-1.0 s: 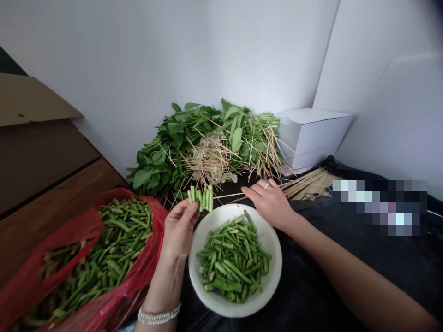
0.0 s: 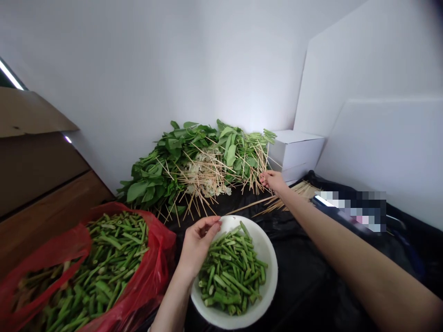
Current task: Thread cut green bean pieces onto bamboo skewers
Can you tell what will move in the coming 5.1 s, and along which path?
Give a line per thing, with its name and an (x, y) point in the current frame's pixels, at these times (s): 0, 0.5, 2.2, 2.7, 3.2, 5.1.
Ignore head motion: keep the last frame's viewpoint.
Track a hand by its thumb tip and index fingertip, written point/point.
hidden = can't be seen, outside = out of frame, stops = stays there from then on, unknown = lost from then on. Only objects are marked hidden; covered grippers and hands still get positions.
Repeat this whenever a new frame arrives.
bamboo skewer: hidden hidden hidden (284, 193) (228, 237) (213, 222)

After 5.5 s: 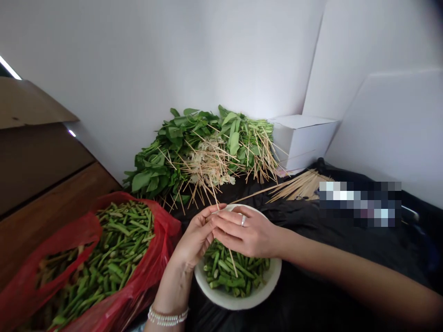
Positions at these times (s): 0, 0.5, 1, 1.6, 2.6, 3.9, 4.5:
bamboo skewer: (226, 236) (254, 203) (262, 203) (264, 204) (259, 201) (262, 209) (264, 209)
cut green bean piece: hidden (219, 235) (229, 226) (218, 210) (209, 203) (210, 206) (214, 207)
left hand: (223, 220)/(224, 206) (223, 239)/(231, 237) (230, 232)/(235, 232) (221, 214)/(220, 210) (214, 209)/(211, 208) (212, 208)/(214, 203) (215, 209)/(215, 205)
right hand: (224, 239)/(214, 232) (242, 207)/(230, 197) (246, 207)/(237, 203) (249, 204)/(241, 201) (242, 207)/(236, 199) (249, 210)/(235, 203) (247, 211)/(235, 205)

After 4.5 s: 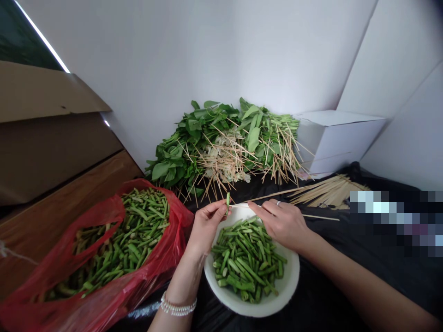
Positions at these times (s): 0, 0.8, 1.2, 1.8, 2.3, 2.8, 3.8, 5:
bamboo skewer: (282, 212) (280, 215) (272, 219) (275, 208) (278, 206) (281, 210) (282, 212) (280, 217)
cut green bean piece: (228, 203) (229, 205) (243, 214) (248, 203) (253, 201) (250, 205) (249, 206) (246, 210)
cut green bean piece: hidden hidden hidden hidden (236, 208) (223, 204) (226, 205) (229, 208)
left hand: (229, 206)/(229, 201) (231, 213)/(228, 209) (246, 224)/(244, 218) (234, 232)/(241, 234) (238, 214)/(236, 209) (226, 206)/(227, 199) (228, 207)/(227, 202) (232, 210)/(229, 207)
right hand: (263, 213)/(250, 204) (264, 216)/(252, 211) (256, 221)/(248, 215) (263, 211)/(253, 204) (268, 207)/(257, 199) (267, 211)/(253, 204) (264, 212)/(252, 205) (261, 217)/(251, 214)

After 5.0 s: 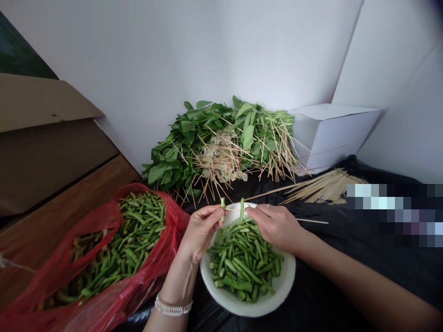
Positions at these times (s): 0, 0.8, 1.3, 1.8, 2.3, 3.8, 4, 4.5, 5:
bamboo skewer: (275, 216) (268, 206) (264, 209) (269, 203) (269, 207) (268, 208) (267, 211) (271, 202) (269, 202)
cut green bean piece: (242, 210) (239, 200) (236, 204) (241, 196) (238, 204) (237, 204) (236, 206) (242, 195) (241, 197)
cut green bean piece: (223, 208) (235, 201) (233, 205) (238, 196) (234, 204) (234, 205) (233, 207) (239, 196) (238, 198)
cut green bean piece: hidden hidden hidden (236, 217) (212, 203) (214, 200) (220, 203) (235, 195) (235, 197)
left hand: (226, 211)/(224, 208) (234, 223)/(236, 220) (245, 244)/(248, 236) (239, 220)/(239, 218) (213, 202)/(212, 197) (216, 205)/(215, 202) (225, 209)/(222, 207) (241, 241)/(248, 239) (245, 250)/(250, 249)
right hand: (256, 216)/(246, 213) (261, 209)/(250, 203) (258, 211)/(248, 206) (263, 205)/(252, 197) (260, 210)/(248, 204) (259, 211)/(247, 205) (257, 213)/(245, 207) (263, 202)/(252, 195) (262, 205)/(250, 196)

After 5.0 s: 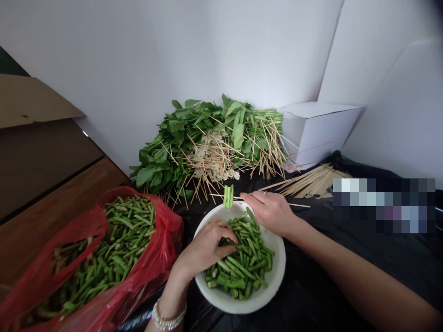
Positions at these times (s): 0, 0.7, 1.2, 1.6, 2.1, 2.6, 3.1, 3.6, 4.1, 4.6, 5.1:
cut green bean piece: (232, 196) (230, 201) (228, 203) (229, 203) (228, 203) (229, 204) (227, 207) (231, 198) (231, 198) (231, 198) (228, 203)
cut green bean piece: (228, 197) (226, 201) (225, 205) (225, 203) (225, 203) (225, 205) (224, 208) (228, 199) (228, 198) (228, 199) (226, 204)
cut green bean piece: (226, 196) (224, 201) (222, 204) (223, 203) (222, 203) (222, 204) (221, 208) (225, 198) (225, 198) (225, 198) (222, 204)
cut green bean piece: hidden (202, 199) (203, 198) (205, 199) (203, 199) (206, 200) (217, 206) (221, 198) (221, 197) (222, 197) (219, 204)
left hand: (237, 250)/(242, 248) (202, 203)/(203, 198) (204, 202)/(207, 199) (204, 204)/(203, 199) (203, 204)/(203, 200) (208, 207)/(206, 203) (220, 214)/(219, 210) (234, 253)/(239, 246) (234, 245)/(239, 242) (212, 208)/(213, 202) (203, 204)/(202, 198)
right hand: (252, 203)/(241, 196) (253, 206)/(239, 198) (250, 209)/(237, 202) (251, 208)/(238, 201) (250, 207)/(237, 201) (250, 209)/(238, 203) (249, 211)/(237, 205) (253, 205)/(240, 198) (252, 204)/(241, 198) (253, 205)/(240, 197) (251, 209)/(238, 203)

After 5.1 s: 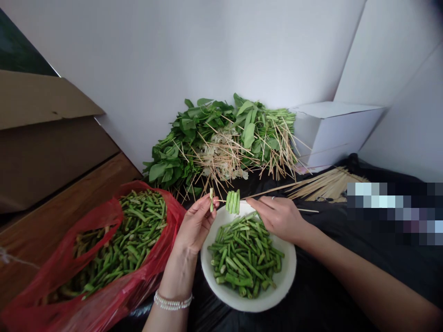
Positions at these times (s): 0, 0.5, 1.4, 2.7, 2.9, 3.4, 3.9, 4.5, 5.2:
thin cut green bean piece: (211, 199) (214, 200) (228, 193) (225, 200) (225, 201) (225, 201) (225, 202) (225, 203) (228, 196)
long cut green bean piece: hidden hidden hidden (213, 200) (214, 200) (216, 198) (215, 200) (222, 202) (226, 195)
left hand: (213, 200)/(212, 195) (217, 202)/(213, 196) (245, 249)/(248, 245) (215, 202)/(217, 195) (215, 202)/(214, 196) (215, 201)/(211, 198) (217, 204)/(215, 200) (224, 207)/(221, 204) (229, 229)/(239, 223)

